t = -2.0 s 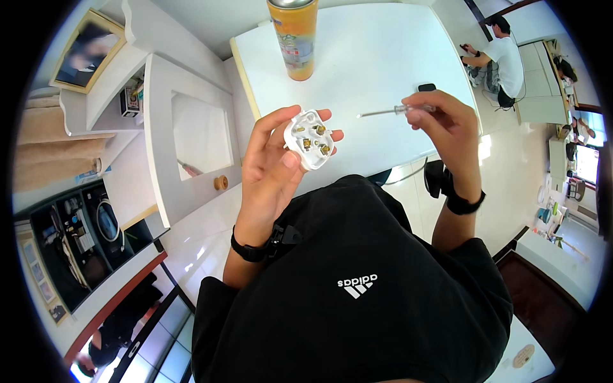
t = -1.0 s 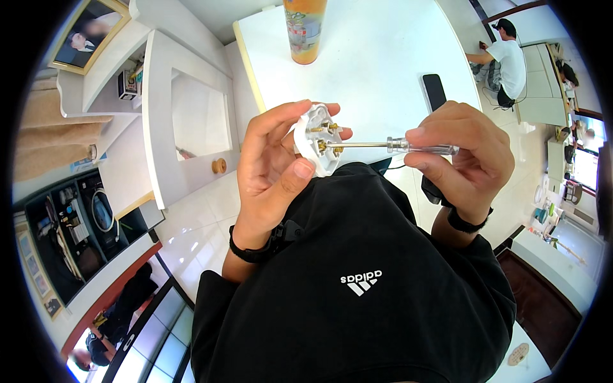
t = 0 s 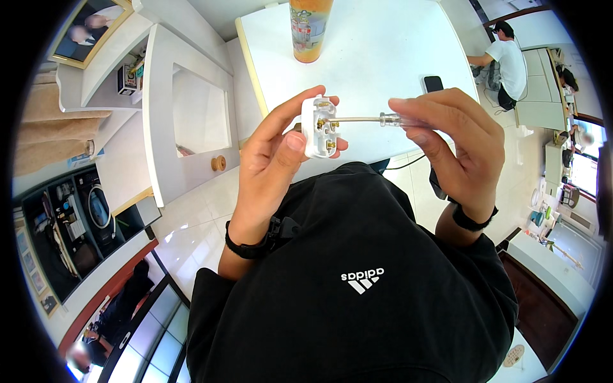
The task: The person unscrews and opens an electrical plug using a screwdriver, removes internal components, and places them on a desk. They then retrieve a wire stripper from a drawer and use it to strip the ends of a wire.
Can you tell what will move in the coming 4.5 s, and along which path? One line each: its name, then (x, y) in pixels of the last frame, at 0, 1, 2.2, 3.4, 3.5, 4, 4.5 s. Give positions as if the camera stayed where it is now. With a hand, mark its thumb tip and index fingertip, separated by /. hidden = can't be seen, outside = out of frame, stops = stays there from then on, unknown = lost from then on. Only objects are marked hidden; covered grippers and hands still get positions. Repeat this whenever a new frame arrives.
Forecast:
white plug base: (319, 127) hidden (290, 124) (306, 123) (307, 124) (303, 126) (301, 127)
clear-handled screwdriver: (387, 120) (377, 116) (344, 114) (351, 116) (351, 120) (342, 119) (340, 120)
right hand: (409, 131)/(404, 108) (400, 129)/(399, 107) (362, 116)/(381, 112) (361, 102)/(385, 123) (363, 104)/(388, 125) (352, 109)/(376, 124) (352, 112)/(378, 125)

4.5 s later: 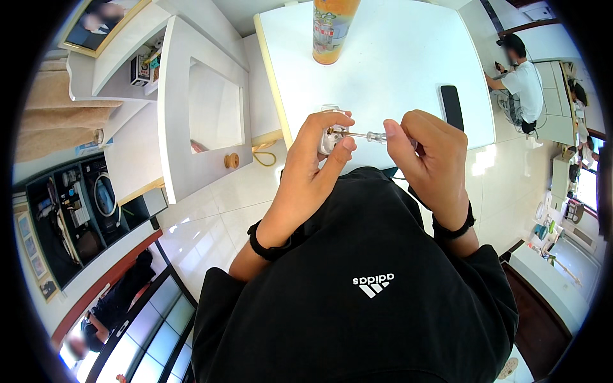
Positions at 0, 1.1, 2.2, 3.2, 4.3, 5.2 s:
white plug base: (331, 139) (332, 142) (339, 157) (347, 158) (336, 137) (342, 150)
clear-handled screwdriver: (374, 137) (370, 137) (377, 146) (382, 151) (380, 129) (392, 121)
left hand: (350, 142)/(348, 122) (353, 143)/(352, 128) (363, 157)/(359, 128) (370, 160)/(370, 134) (353, 164)/(336, 114) (369, 165)/(353, 127)
right hand: (387, 131)/(410, 146) (376, 139)/(401, 142) (395, 162)/(412, 145) (403, 160)/(408, 141) (398, 131)/(410, 128) (401, 131)/(375, 116)

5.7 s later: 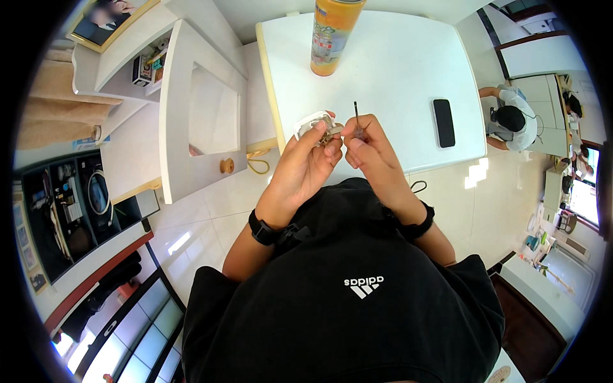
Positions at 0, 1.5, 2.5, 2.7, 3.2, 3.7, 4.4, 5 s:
white plug base: (317, 128) (329, 133) (335, 125) (337, 125) (340, 127) (340, 121) (299, 116) (303, 109)
clear-handled screwdriver: (358, 124) (376, 119) (354, 120) (351, 122) (355, 120) (362, 114) (337, 142) (337, 120)
metal plug pin: hidden hidden hidden hidden hidden hidden (326, 148) (324, 122)
left hand: (320, 123)/(333, 118) (337, 133)/(328, 108) (332, 133)/(333, 106) (335, 133)/(336, 108) (344, 142)/(346, 107) (345, 133)/(345, 109) (293, 110)/(304, 115) (294, 107)/(314, 107)
right hand: (351, 144)/(344, 131) (369, 125)/(371, 124) (333, 131)/(338, 136) (333, 134)/(345, 139) (338, 131)/(345, 140) (356, 117)/(370, 137) (334, 154)/(337, 145) (335, 132)/(341, 124)

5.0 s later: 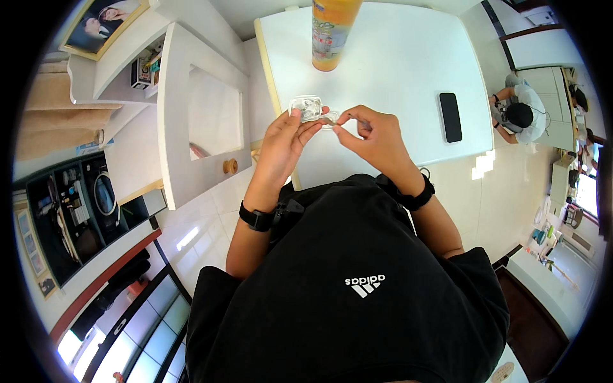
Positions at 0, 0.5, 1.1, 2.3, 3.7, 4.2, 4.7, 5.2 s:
white plug base: (306, 108) (315, 108) (313, 109) (309, 108) (327, 127) (333, 138) (340, 162) (328, 155)
clear-handled screwdriver: (341, 119) (346, 117) (344, 117) (340, 123) (376, 122) (383, 130) (396, 146) (397, 156)
metal plug pin: (328, 121) (320, 118) (320, 114) (313, 115) hidden hidden hidden hidden
left hand: (296, 107)/(317, 105) (307, 108)/(326, 103) (309, 111)/(324, 105) (299, 107)/(322, 109) (336, 141)/(331, 120) (334, 152)/(336, 129) (336, 163)/(347, 153) (331, 161)/(303, 133)
right hand: (339, 131)/(345, 123) (331, 130)/(336, 123) (328, 123)/(338, 115) (320, 123)/(331, 118) (345, 136)/(348, 124) (348, 143)/(349, 124) (358, 157)/(354, 140) (348, 165)/(352, 146)

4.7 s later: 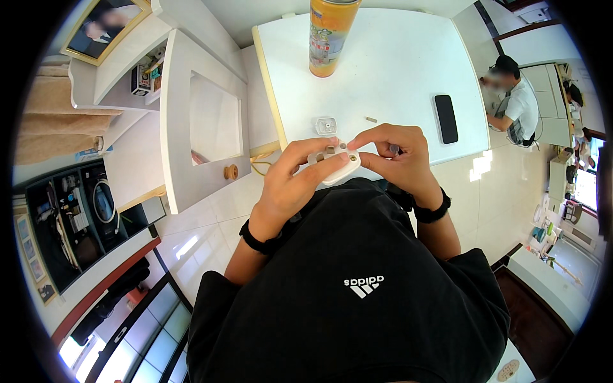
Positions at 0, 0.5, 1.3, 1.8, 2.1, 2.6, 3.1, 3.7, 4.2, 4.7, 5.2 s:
white plug base: (339, 165) (328, 159) (329, 135) (323, 126) (324, 128) (328, 128) (314, 123) (310, 114) (307, 113) (310, 116) (318, 126)
clear-handled screwdriver: (394, 148) (394, 157) (393, 142) (388, 138) (363, 146) (356, 165) (362, 137) (371, 120) (367, 120) (375, 120) (368, 127)
left hand: (335, 166)/(346, 156) (331, 165)/(303, 138) (335, 155)/(316, 118) (302, 124)/(318, 120) (309, 126)/(318, 122) (316, 130)/(320, 126) (300, 124)/(306, 124) (302, 127)/(301, 121) (300, 129)/(296, 119) (298, 127)/(302, 119) (302, 125)/(317, 126)
right hand: (357, 160)/(352, 143) (348, 168)/(350, 149) (348, 145)/(355, 127) (350, 136)/(351, 115) (341, 142)/(333, 127) (350, 149)/(341, 135) (353, 137)/(359, 124) (332, 116)/(339, 118) (328, 118)/(337, 119) (341, 110)/(348, 100) (339, 132)/(342, 132)

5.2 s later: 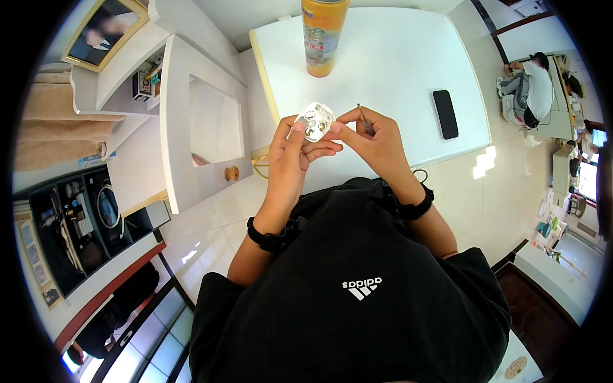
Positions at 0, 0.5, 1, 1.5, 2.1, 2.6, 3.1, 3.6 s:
white plug base: (315, 122) (328, 139) (328, 144) (319, 131) (315, 127) (314, 128) (317, 127) (326, 122)
clear-handled screwdriver: (366, 122) (367, 131) (380, 144) (368, 147) (352, 149) (354, 150) (351, 141) (350, 139)
left hand: (299, 121)/(315, 123) (314, 134)/(333, 130) (329, 149)/(339, 139) (331, 143)/(329, 125) (327, 143)/(326, 120) (325, 143)/(322, 120) (325, 139)/(322, 119) (330, 135)/(326, 120)
right hand: (336, 128)/(339, 127) (348, 142)/(349, 136) (376, 151)/(371, 134) (373, 155)/(366, 139) (362, 161)/(352, 141) (360, 160)/(353, 139) (354, 149)/(364, 135) (349, 143)/(358, 140)

